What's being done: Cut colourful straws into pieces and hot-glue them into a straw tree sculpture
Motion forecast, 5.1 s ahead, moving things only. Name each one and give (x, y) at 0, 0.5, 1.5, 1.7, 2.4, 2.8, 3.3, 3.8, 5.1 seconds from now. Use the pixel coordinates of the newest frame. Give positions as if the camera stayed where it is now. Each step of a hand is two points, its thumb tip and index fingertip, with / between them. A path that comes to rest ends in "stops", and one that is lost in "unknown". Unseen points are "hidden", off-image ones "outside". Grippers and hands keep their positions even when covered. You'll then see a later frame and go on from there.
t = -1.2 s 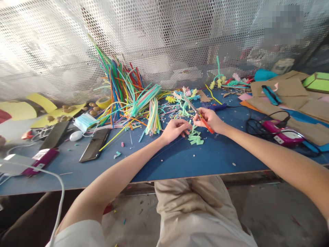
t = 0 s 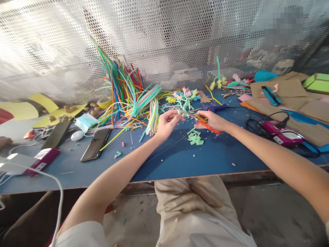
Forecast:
red and yellow handled scissors: (201, 121) (203, 122) (227, 87) (228, 97) (231, 101) (233, 105) stops
long mint green straw piece: (191, 130) (191, 130) (191, 130) (191, 130) (191, 130) (193, 131) (189, 125) (190, 119) (193, 119)
left hand: (183, 115)/(183, 115) (186, 118)/(187, 119) (189, 128)/(187, 130) (184, 136)/(184, 134) (182, 135)/(181, 135) (182, 135)/(180, 134) (187, 128)/(185, 123) (185, 122)/(185, 120) (187, 124)/(186, 124)
right hand: (194, 130)/(200, 122) (195, 129)/(200, 124) (217, 89)/(225, 95) (221, 98)/(231, 97) (215, 105)/(217, 102) (198, 134)/(198, 132) (198, 122)/(198, 123) (195, 118)/(198, 119) (199, 114)/(198, 116)

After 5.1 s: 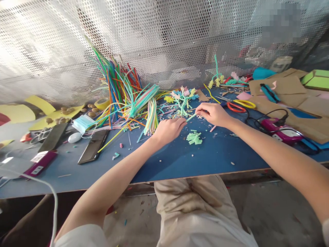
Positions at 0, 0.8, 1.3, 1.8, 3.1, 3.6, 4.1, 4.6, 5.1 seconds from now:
blue hot glue gun: (220, 104) (220, 104) (220, 104) hidden (212, 102) (310, 61) (308, 99) outside (260, 72)
left hand: (185, 124)/(184, 123) (180, 118)/(180, 114) (179, 120)/(179, 120) (179, 121)/(178, 121) (179, 124)/(180, 126) stops
right hand: (197, 113)/(197, 115) (199, 109)/(200, 110) (218, 106)/(213, 100) unknown

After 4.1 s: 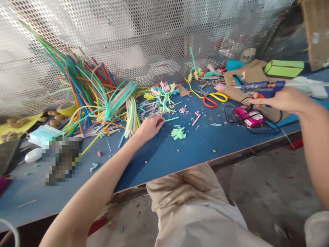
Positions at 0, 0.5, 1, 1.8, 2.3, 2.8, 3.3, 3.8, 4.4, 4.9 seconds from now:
blue hot glue gun: (265, 88) (280, 84) (223, 65) (189, 91) (179, 102) (177, 103) (173, 101) (186, 93) (191, 101) (190, 102)
long mint green straw piece: (171, 119) (171, 119) (171, 119) (171, 120) hidden hidden hidden (173, 119) (172, 120) (178, 119)
left hand: (162, 122)/(164, 123) (162, 122)/(164, 122) (162, 122)/(164, 123) (164, 122)/(165, 122) (173, 118)/(178, 121) (174, 121)/(176, 125) (177, 123)/(179, 120) (170, 123)/(170, 125) (163, 123)/(163, 123) (168, 121)/(168, 121)
right hand: (250, 100)/(257, 99) (258, 92)/(269, 95) (238, 46)/(213, 78) (200, 78)/(181, 97) (176, 103)/(173, 105) (174, 108)/(170, 109) (173, 114)/(167, 113) (183, 99)/(183, 106) (190, 103)/(196, 111) (190, 104)/(196, 112)

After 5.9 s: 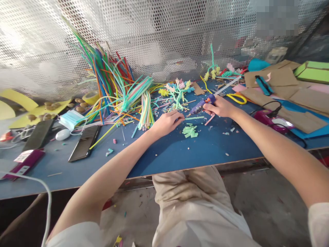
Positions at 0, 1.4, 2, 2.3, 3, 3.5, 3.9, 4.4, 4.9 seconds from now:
blue hot glue gun: (204, 104) (208, 94) (220, 103) stops
long mint green straw piece: (194, 118) (191, 110) (193, 106) (193, 109) (192, 115) stops
short mint green straw piece: hidden hidden (190, 125) (190, 120) (189, 113) (187, 116) stops
left hand: (183, 119)/(184, 120) (180, 114)/(181, 114) (179, 113)/(180, 112) (180, 114)/(182, 114) (183, 118)/(184, 116) (184, 118)/(184, 117) (183, 118)/(184, 118) (184, 118)/(184, 112) (183, 119)/(185, 116)
right hand: (201, 108)/(212, 115) (206, 101)/(209, 98) (189, 123)/(191, 124) (191, 119)/(192, 121) (191, 113)/(190, 102) (190, 117)/(187, 107) (190, 118)/(185, 107) (189, 116)/(187, 104) (189, 116)/(187, 110)

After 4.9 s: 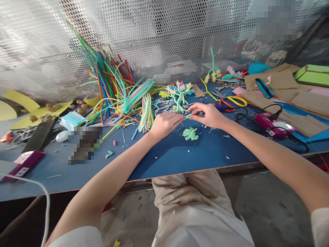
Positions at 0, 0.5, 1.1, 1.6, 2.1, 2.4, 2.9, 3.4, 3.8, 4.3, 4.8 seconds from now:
blue hot glue gun: (221, 108) (221, 108) (221, 108) (221, 108) (221, 108) (221, 108) (221, 108) (221, 108) (212, 108) (212, 95) (213, 89)
long mint green straw piece: (192, 117) (190, 117) (190, 116) (190, 118) (189, 117) (189, 116) (190, 114) (190, 115) (190, 111) (190, 109) (188, 111)
short mint green straw piece: (188, 117) (187, 118) (187, 117) (188, 119) (187, 117) (187, 117) (188, 114) (187, 115) (186, 112) stops
left hand: (183, 121)/(186, 118) (184, 121)/(185, 119) (184, 120)/(184, 118) (184, 121)/(183, 118) (183, 120)/(183, 118) (183, 120)/(182, 119) (181, 118)/(181, 116) (183, 118)/(183, 117) (178, 114)/(179, 114) stops
right hand: (190, 119)/(188, 112) (190, 116)/(189, 118) (190, 116)/(189, 117) (189, 117)/(189, 119) (190, 116)/(189, 116) (191, 117)/(191, 119) (192, 114)/(194, 117) (192, 115)/(194, 117) (216, 111)/(212, 103) (212, 100)/(213, 94) (207, 94)/(209, 97)

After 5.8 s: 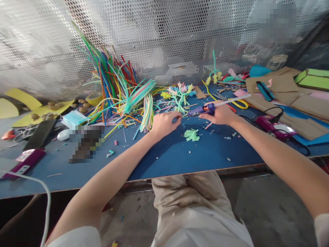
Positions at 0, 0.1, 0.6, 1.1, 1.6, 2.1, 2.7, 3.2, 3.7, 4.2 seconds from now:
blue hot glue gun: (204, 110) (204, 110) (204, 110) (203, 111) (214, 94) (212, 109) (223, 108) stops
short mint green straw piece: hidden hidden hidden hidden hidden hidden (195, 127) (193, 119) (191, 117) (191, 120)
left hand: (179, 119)/(180, 118) (179, 119)/(180, 118) (179, 119)/(180, 118) (179, 119)/(180, 118) (176, 115)/(177, 115) (177, 115)/(178, 115) (177, 115)/(178, 115) (179, 116)/(180, 115) (183, 119)/(185, 119) (186, 120)/(185, 119)
right hand: (198, 117)/(208, 117) (198, 117)/(209, 116) (198, 117)/(210, 116) (198, 117)/(210, 116) (208, 99)/(213, 100) (211, 109)/(209, 105) (200, 127)/(201, 127) (198, 119)/(198, 120) stops

